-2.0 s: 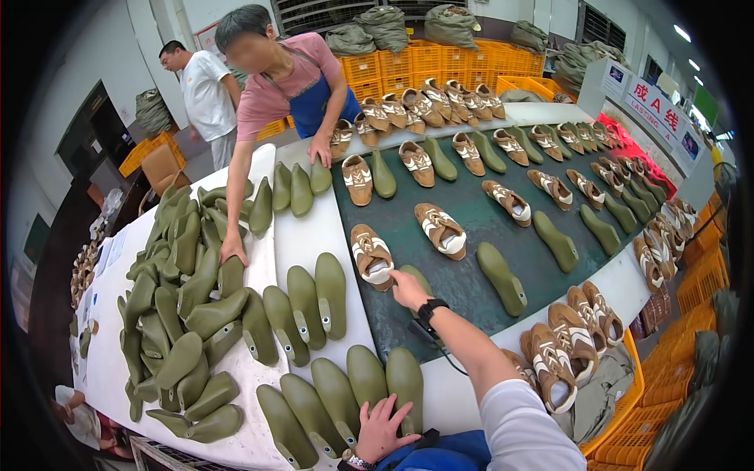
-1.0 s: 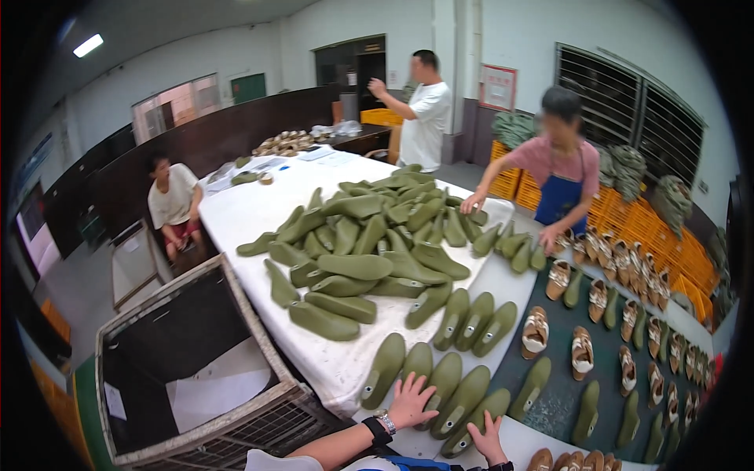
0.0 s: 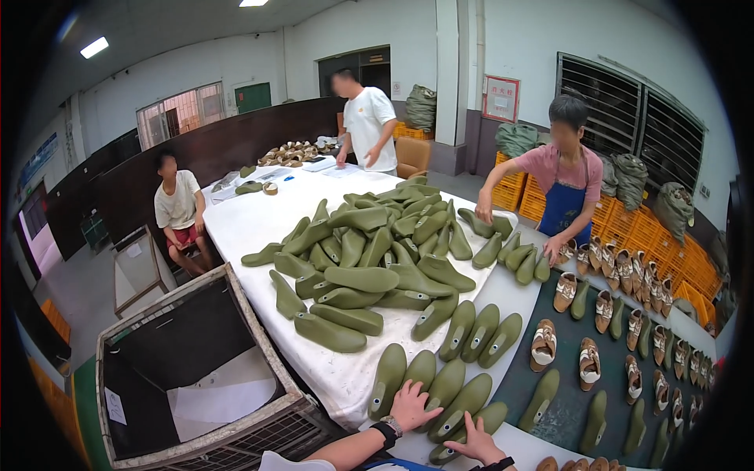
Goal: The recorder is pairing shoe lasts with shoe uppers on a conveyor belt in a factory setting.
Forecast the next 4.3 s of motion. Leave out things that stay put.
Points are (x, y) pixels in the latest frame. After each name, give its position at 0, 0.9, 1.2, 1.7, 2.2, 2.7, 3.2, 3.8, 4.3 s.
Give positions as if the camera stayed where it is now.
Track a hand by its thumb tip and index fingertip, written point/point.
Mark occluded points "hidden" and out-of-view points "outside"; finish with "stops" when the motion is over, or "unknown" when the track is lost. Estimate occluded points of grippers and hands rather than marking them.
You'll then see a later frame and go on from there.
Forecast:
right hand: (443, 447)/(471, 414) (444, 445)/(463, 408) (445, 444)/(463, 409) outside outside outside unknown

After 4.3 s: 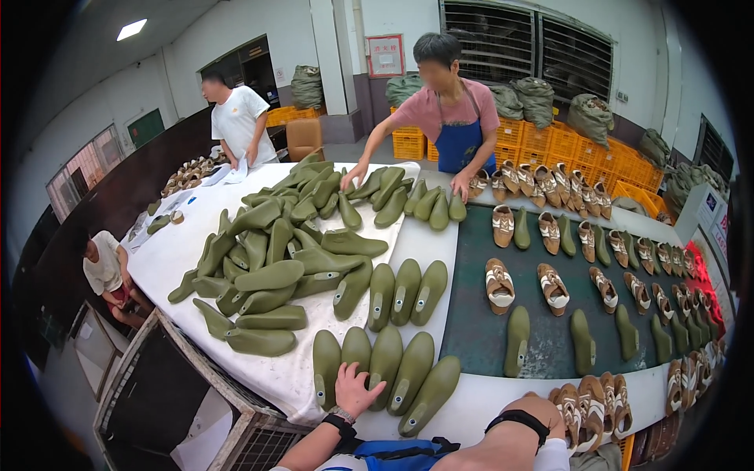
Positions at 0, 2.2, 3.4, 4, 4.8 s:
green shoe last: (431, 394) (431, 394) (468, 327) (488, 337) (488, 337)

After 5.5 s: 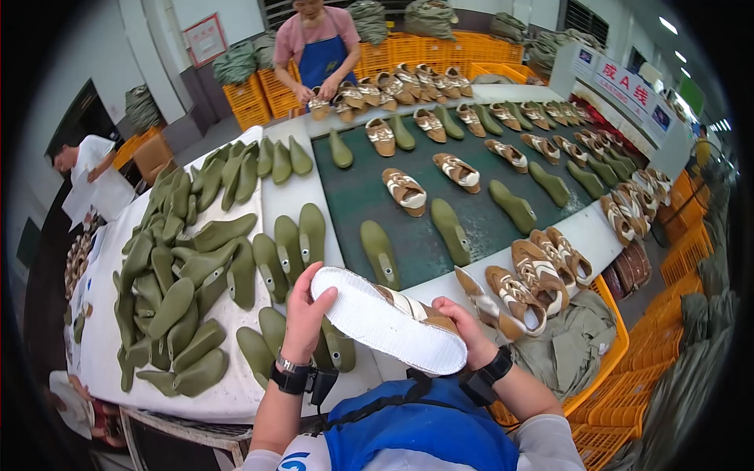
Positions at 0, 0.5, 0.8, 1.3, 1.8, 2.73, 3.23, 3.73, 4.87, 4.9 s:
brown and white shoe upper: (389, 320) (374, 291) (309, 286) (343, 205) (337, 204) (362, 204) stops
brown and white shoe upper: (485, 304) (485, 304) (485, 304) (485, 304) (485, 304) (467, 320) (472, 308) (441, 308) stops
brown and white shoe upper: (516, 300) (516, 300) (516, 300) (516, 300) (516, 300) (516, 300) (516, 300) (490, 303) (470, 295) (470, 295)
brown and white shoe upper: (554, 260) (554, 260) (554, 260) (554, 260) (554, 260) (554, 260) (554, 260) (554, 260) (528, 270) (530, 266)
brown and white shoe upper: (570, 254) (570, 254) (570, 254) (570, 254) (570, 254) (570, 254) (570, 254) (570, 254) (544, 260) (548, 258)
left hand: (334, 293)/(321, 268) (329, 298)/(323, 284) (312, 299)/(330, 288) (327, 329)/(319, 313) (336, 360)/(323, 343) (331, 353)/(314, 333) (327, 352)/(311, 332) stops
right hand: (440, 311)/(433, 310) (400, 326)/(401, 313) (360, 342)/(356, 309) (361, 238)/(363, 228) (357, 236)/(351, 222) (474, 340)/(486, 317) (496, 328)/(497, 318) (519, 313)/(516, 305) (549, 301)/(553, 298) (550, 298)/(554, 295)

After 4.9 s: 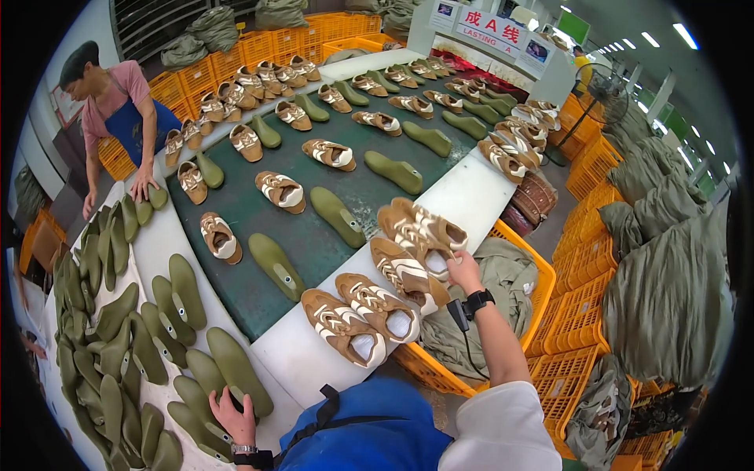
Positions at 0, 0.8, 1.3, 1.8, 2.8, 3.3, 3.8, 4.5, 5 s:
green shoe last: (239, 371) (239, 371) (239, 371) (239, 371) (239, 371) (239, 371) (240, 367) (250, 289) (247, 292)
brown and white shoe upper: (416, 239) (255, 351) (290, 337) (289, 332) (312, 332) (312, 334) (315, 316) stops
left hand: (244, 398)/(225, 387) (185, 329)/(186, 311) (206, 341)/(217, 341) (208, 340)/(219, 336) (267, 377)/(259, 371) (267, 377)/(258, 370) (225, 415)/(204, 410) (237, 423)/(213, 412) (234, 423)/(212, 413)
right hand: (450, 265)/(454, 259) (323, 402)/(296, 364) (337, 310)/(327, 311) (337, 298)/(315, 306) (319, 377)/(337, 372) (312, 383)/(297, 370) (251, 397)/(237, 367) (260, 312)/(248, 296) (260, 311)/(249, 305)

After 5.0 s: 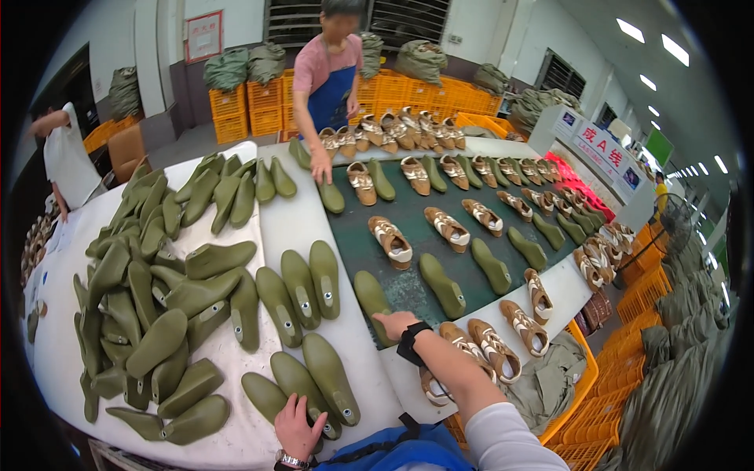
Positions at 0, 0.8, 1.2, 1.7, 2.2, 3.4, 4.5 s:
green shoe last: (220, 258) (220, 258) (220, 258) (217, 254) (225, 260) (355, 365) (362, 367)
green shoe last: (244, 310) (244, 310) (253, 303) (262, 300) stops
left hand: (323, 416)/(302, 400) (260, 363)/(243, 340) (260, 319)/(236, 304) (205, 261)/(197, 253) (213, 265)/(198, 273) (289, 417)/(267, 403) (295, 412)/(277, 409)
right hand: (389, 326)/(375, 317) (297, 304)/(309, 282) (302, 301)/(314, 284) (311, 294)/(323, 278) (310, 293)/(323, 277) (360, 354)/(362, 359) (360, 403)/(358, 368)

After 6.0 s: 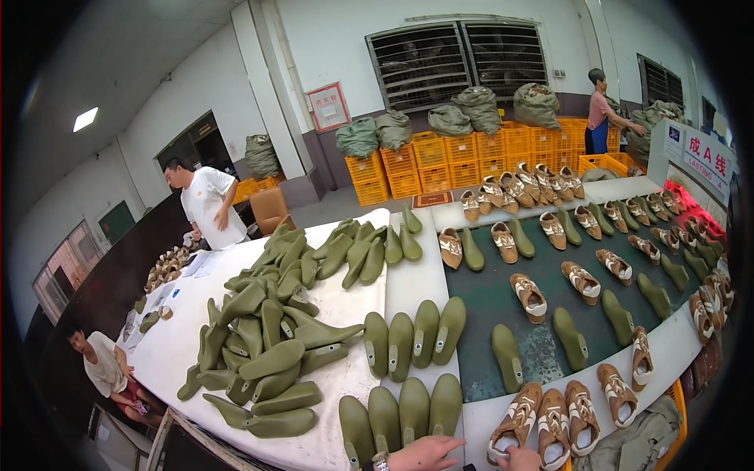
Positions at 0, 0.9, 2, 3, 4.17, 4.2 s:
green shoe last: (508, 357) (508, 357) (508, 357) (508, 357) (523, 340) (523, 340)
brown and white shoe upper: (515, 423) (512, 423) (455, 414) (501, 335) (486, 313) (486, 313)
left hand: (452, 461)/(458, 443) (431, 461)/(430, 449) (448, 434)/(451, 407) (398, 450)/(392, 432) (392, 448)/(388, 430) (392, 448)/(388, 429)
right hand: (500, 462)/(510, 455) (488, 461)/(496, 460) (460, 470)/(466, 463) (512, 357)/(511, 351) (531, 364)/(537, 356) (531, 363)/(537, 356)

